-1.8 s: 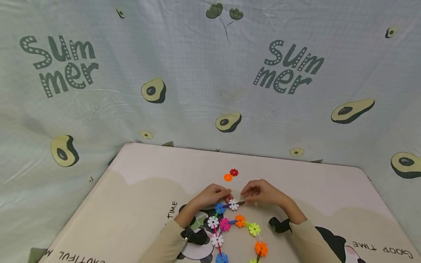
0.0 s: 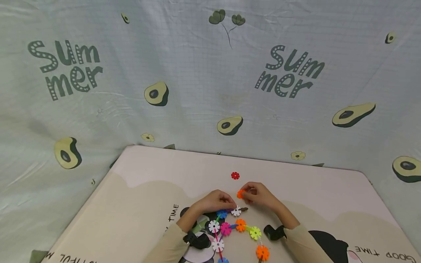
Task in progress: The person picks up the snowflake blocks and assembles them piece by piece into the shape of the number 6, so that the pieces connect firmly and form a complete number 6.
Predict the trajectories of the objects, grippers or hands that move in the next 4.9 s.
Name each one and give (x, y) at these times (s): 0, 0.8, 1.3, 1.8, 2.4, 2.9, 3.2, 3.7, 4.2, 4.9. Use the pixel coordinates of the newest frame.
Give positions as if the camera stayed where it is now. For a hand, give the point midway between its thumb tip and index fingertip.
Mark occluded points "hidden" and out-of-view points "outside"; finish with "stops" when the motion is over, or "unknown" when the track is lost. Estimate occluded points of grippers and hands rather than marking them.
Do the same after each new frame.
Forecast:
orange snowflake block: (241, 194) (251, 205) stops
red snowflake block: (235, 175) (235, 175) (235, 175) (235, 175) (235, 175) (235, 175) (237, 179) (245, 190) (256, 197) (259, 212)
right hand: (239, 194) (249, 203) (248, 205) (246, 204) (244, 188) (233, 176) (234, 180) (244, 187) (256, 196) (258, 212)

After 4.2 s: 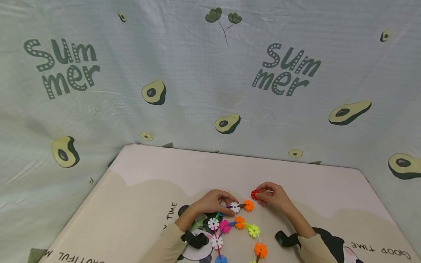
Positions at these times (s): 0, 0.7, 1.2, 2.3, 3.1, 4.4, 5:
orange snowflake block: (249, 205) (248, 205) (249, 204) (249, 201) (252, 202) (266, 193) (265, 183)
red snowflake block: (254, 194) (256, 208) (257, 207) (258, 204) (260, 205) (273, 194) (272, 184)
multicolored snowflake block assembly: (232, 227) (232, 227) (233, 227) (235, 225) (235, 225) (245, 210) (246, 203)
left hand: (233, 209) (233, 208) (233, 208) (241, 201) (235, 195) (225, 206) (230, 206)
right hand: (253, 193) (256, 209) (257, 208) (256, 206) (258, 208) (268, 197) (268, 186)

